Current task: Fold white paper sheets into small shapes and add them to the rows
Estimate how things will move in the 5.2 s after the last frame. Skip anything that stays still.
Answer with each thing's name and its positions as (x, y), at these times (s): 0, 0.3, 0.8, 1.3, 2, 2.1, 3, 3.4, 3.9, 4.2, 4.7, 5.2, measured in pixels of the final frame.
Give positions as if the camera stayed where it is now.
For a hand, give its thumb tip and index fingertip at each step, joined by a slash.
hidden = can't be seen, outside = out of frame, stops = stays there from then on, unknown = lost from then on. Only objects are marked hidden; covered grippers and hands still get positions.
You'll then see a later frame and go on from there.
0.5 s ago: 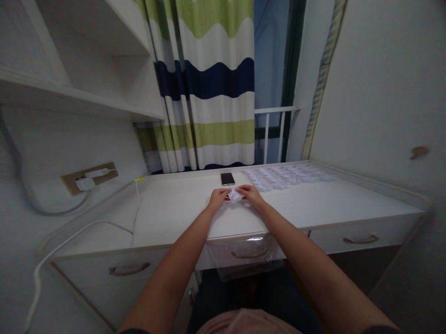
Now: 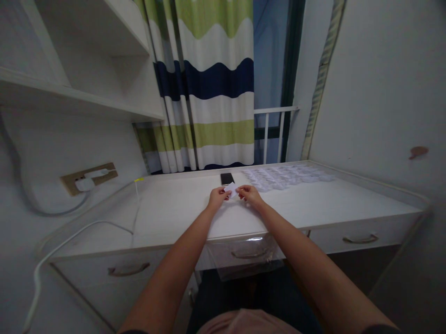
small folded white paper: (232, 191) (233, 190) (233, 189) (231, 190) (235, 188) (235, 188) (232, 192) (232, 200) stops

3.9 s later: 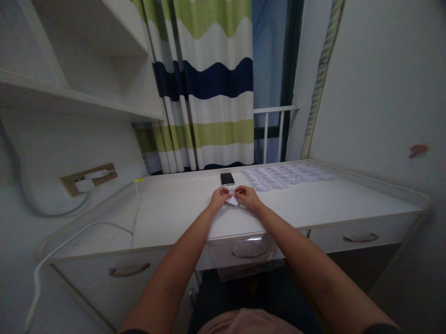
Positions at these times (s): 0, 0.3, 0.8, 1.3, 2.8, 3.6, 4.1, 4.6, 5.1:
small folded white paper: (232, 199) (231, 200) (230, 201) (229, 200) (234, 190) stops

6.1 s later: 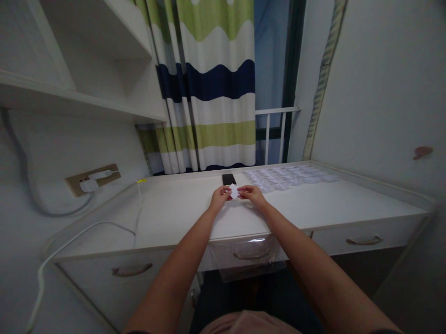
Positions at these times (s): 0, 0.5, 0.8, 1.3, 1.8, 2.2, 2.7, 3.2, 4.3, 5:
left hand: (234, 191)/(230, 191) (235, 195)/(232, 192) (235, 196)/(234, 190) (231, 193)/(232, 191) (232, 193)/(233, 192) (234, 191)/(232, 191) (233, 191)/(231, 189) (237, 195)/(235, 192) (239, 199)/(236, 197) (234, 191)/(238, 195)

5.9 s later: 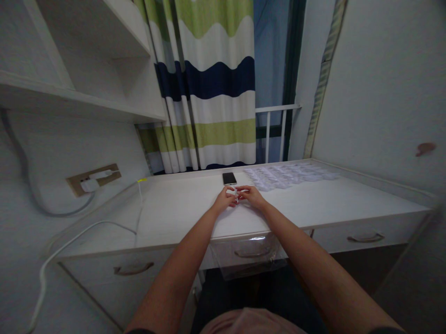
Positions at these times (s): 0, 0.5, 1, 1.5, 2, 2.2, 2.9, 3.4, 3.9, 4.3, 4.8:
left hand: (239, 196)/(234, 192) (234, 196)/(232, 189) (236, 193)/(233, 192) (241, 199)/(237, 196) (242, 197)/(238, 200) (240, 195)/(238, 197) (236, 191)/(232, 192) (232, 187)/(230, 187) (236, 192)/(229, 187) (237, 194)/(235, 191) (236, 196)/(237, 196)
right hand: (236, 193)/(234, 190) (235, 195)/(233, 192) (236, 194)/(235, 194) (237, 191)/(237, 193) (238, 191)/(240, 195) (238, 190)/(240, 192) (238, 191)/(239, 192) (239, 188)/(241, 184) (240, 187)/(242, 187) (240, 187)/(243, 188) (238, 197)/(237, 194)

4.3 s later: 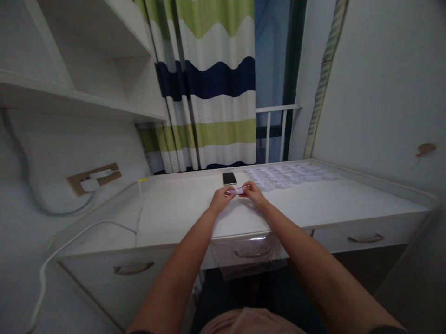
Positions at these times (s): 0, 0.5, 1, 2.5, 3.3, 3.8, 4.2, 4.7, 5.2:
left hand: (237, 194)/(235, 191) (236, 196)/(237, 196) (236, 196)/(236, 196) (236, 193)/(234, 191) (228, 184)/(232, 188) (233, 188)/(234, 187) (232, 186)/(234, 187) (231, 186)/(236, 187) (238, 195)/(236, 196)
right hand: (240, 187)/(243, 188) (238, 197)/(237, 194) (237, 197)/(237, 194) (237, 195)/(239, 192) (240, 187)/(241, 189) (239, 187)/(238, 187) (242, 184)/(242, 184) (245, 181)/(244, 184) (240, 187)/(239, 187)

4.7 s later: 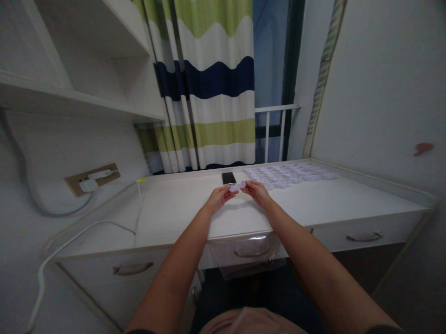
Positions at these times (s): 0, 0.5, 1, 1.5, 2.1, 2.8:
left hand: (230, 186)/(235, 187) (238, 194)/(235, 196) (239, 194)/(233, 193) stops
right hand: (244, 181)/(243, 183) (239, 187)/(238, 187) (236, 193)/(236, 188) stops

